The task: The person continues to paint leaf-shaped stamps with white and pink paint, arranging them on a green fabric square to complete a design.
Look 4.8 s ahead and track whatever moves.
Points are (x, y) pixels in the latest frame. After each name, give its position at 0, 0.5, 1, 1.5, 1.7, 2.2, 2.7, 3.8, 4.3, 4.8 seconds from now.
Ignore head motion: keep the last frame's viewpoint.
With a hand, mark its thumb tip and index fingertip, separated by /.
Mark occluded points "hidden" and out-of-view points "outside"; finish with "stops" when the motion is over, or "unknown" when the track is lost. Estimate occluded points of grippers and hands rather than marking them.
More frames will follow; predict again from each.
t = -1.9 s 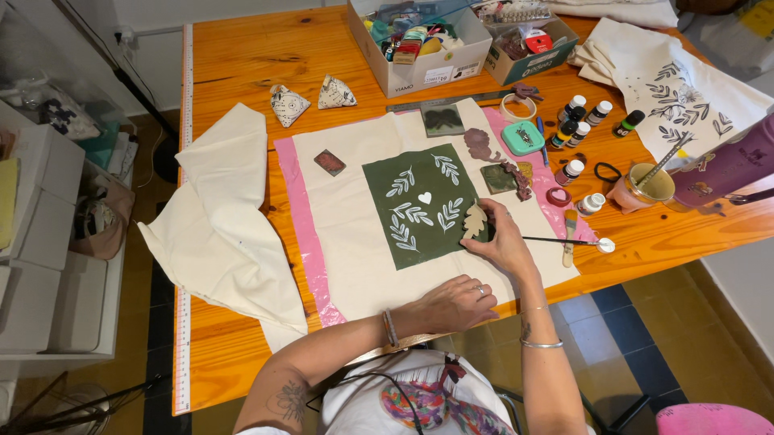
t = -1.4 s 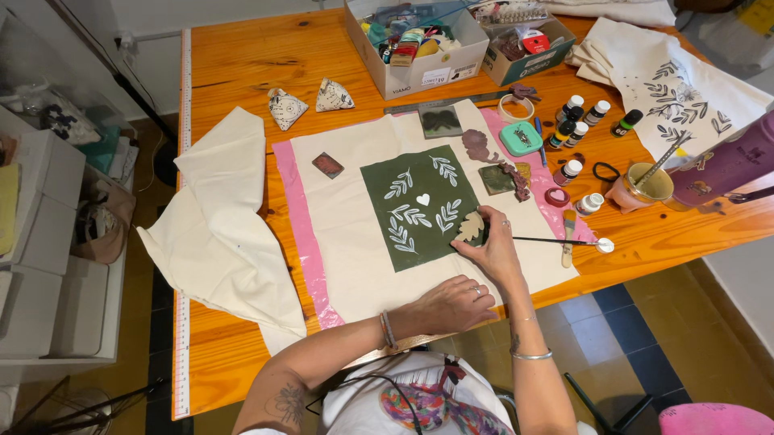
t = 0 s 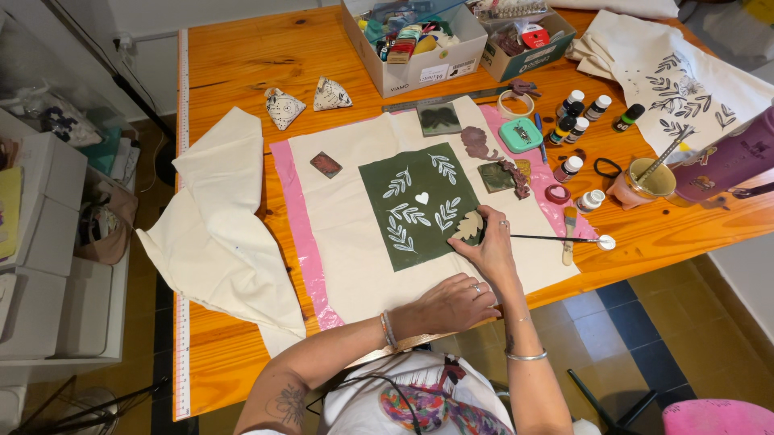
left hand: (498, 313)/(480, 303) (498, 313)/(481, 304) (498, 314)/(483, 305) (498, 316)/(486, 306) (500, 310)/(483, 303) (493, 271)/(475, 263) (496, 267)/(470, 236) (483, 272)/(471, 230) (490, 271)/(476, 225) (494, 274)/(476, 226)
right hand: (449, 245)/(481, 207) (449, 244)/(480, 206) (449, 244)/(480, 207) (448, 244)/(480, 206) (448, 244)/(479, 206) (458, 246)/(479, 206) (463, 237)/(479, 207) (485, 235)/(474, 212) stops

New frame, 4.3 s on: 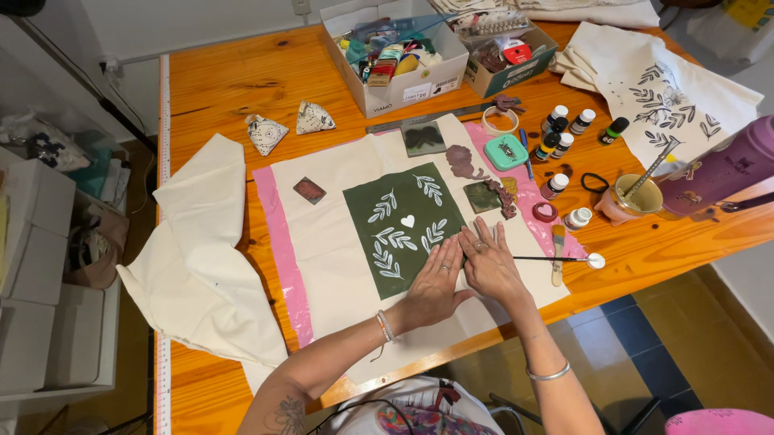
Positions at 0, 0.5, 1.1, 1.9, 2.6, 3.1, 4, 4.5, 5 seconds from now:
leaf-shaped stamp: hidden hidden hidden (462, 240) (395, 172) (398, 173) (486, 194) (497, 204) (498, 212)
thin black paintbrush: (542, 259) (542, 259) (542, 259) (542, 259) (541, 256) (541, 256) (647, 189) (636, 184) (612, 207)
left hand: (476, 296)/(460, 249) (480, 301)/(462, 250) (457, 273)/(466, 241) (467, 249)/(459, 237) (385, 163)/(390, 161) (380, 169)/(391, 159) (474, 198)/(484, 182) (484, 202)/(496, 188) (483, 202)/(495, 200)
right hand: (467, 261)/(459, 235) (468, 259)/(460, 235) (473, 270)/(463, 246) (508, 256)/(501, 232) (540, 255)/(533, 242) (546, 255)/(541, 255) (629, 192)/(641, 197) (619, 189)/(631, 192) (597, 204)/(603, 200)

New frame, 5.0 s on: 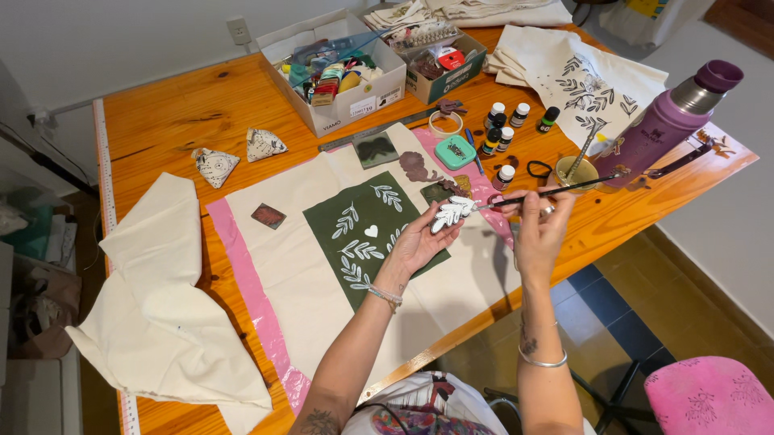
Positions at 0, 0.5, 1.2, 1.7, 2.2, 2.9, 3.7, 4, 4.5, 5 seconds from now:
thin black paintbrush: (550, 192) (543, 200) (530, 201) (533, 200) (529, 196) (531, 186) (517, 182) (515, 183) (525, 193) (519, 197)
right hand: (533, 192)/(539, 188) (520, 199)/(535, 196) (502, 198)/(517, 196) (508, 195)/(524, 194) (504, 191)/(520, 191) (508, 188)/(522, 183) (490, 190)/(504, 181) (493, 189)/(505, 182) (504, 192)/(516, 190) (498, 194)/(506, 192)

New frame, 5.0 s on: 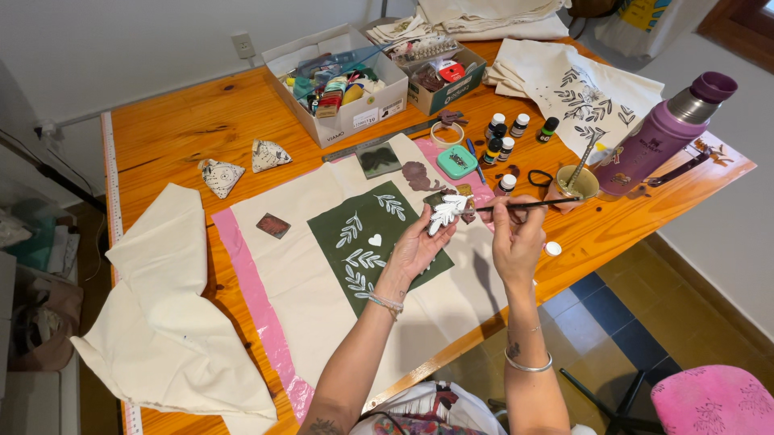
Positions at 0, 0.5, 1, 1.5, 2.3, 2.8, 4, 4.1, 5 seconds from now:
thin black paintbrush: (522, 205) (518, 210) (507, 213) (498, 221) (488, 227) (509, 215) (515, 213) (517, 208) (508, 205)
left hand: (429, 204)/(441, 207) (428, 205)/(439, 207) (428, 204)/(437, 205) (424, 203)/(430, 198) (420, 204)/(428, 196) (421, 204)/(430, 196) stops
right hand: (501, 203)/(510, 201) (499, 207)/(502, 208) (487, 212)/(488, 212) (478, 216)/(478, 215) (470, 225)/(470, 225) (491, 208)/(489, 207) (497, 204)/(496, 201) (504, 201)/(504, 198) (489, 203)/(488, 202)

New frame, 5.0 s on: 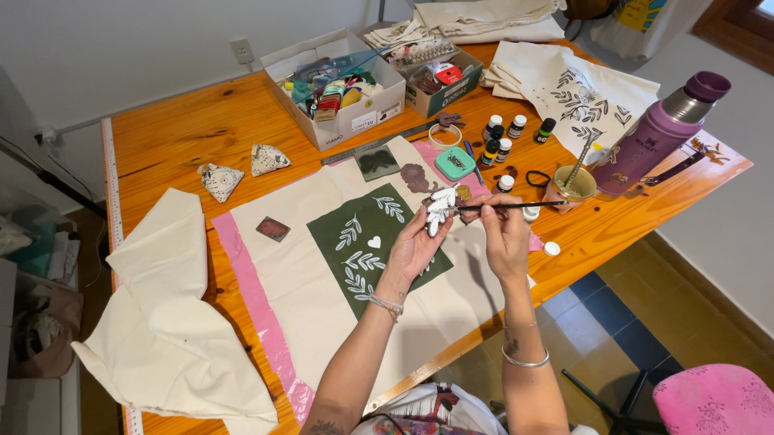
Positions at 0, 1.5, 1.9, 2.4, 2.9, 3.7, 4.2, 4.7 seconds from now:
thin black paintbrush: (504, 205) (502, 210) (520, 203) (506, 210) (504, 203) (500, 210) (489, 227) (503, 249)
right hand: (486, 203)/(485, 202) (486, 211)/(485, 211) (504, 200)/(500, 199) (492, 208)/(488, 210) (493, 202)/(488, 203) (487, 207)/(482, 206) (488, 225)/(482, 216) (502, 245)/(498, 240)

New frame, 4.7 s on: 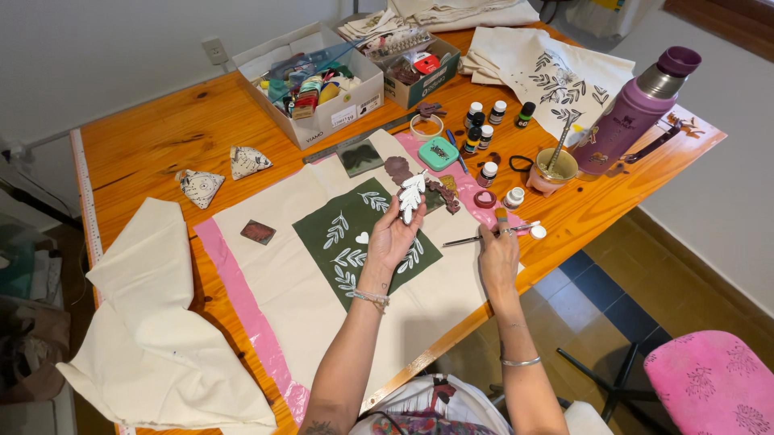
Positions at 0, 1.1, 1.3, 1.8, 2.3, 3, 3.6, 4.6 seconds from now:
leaf-shaped stamp: (411, 196) (309, 206) (331, 213) (360, 217) (363, 209) (358, 210) stops
left hand: (397, 197)/(404, 188) (315, 214)/(285, 186) (332, 226)/(319, 186) (353, 227)/(364, 186) (334, 193)/(338, 179) (340, 200)/(345, 194) (342, 199)/(346, 193) (335, 199)/(345, 191)
right hand: (487, 232)/(483, 227) (417, 220)/(411, 210) (383, 212)/(377, 198) (379, 217)/(378, 213) (384, 219)/(385, 216) (378, 220)/(378, 216) stops

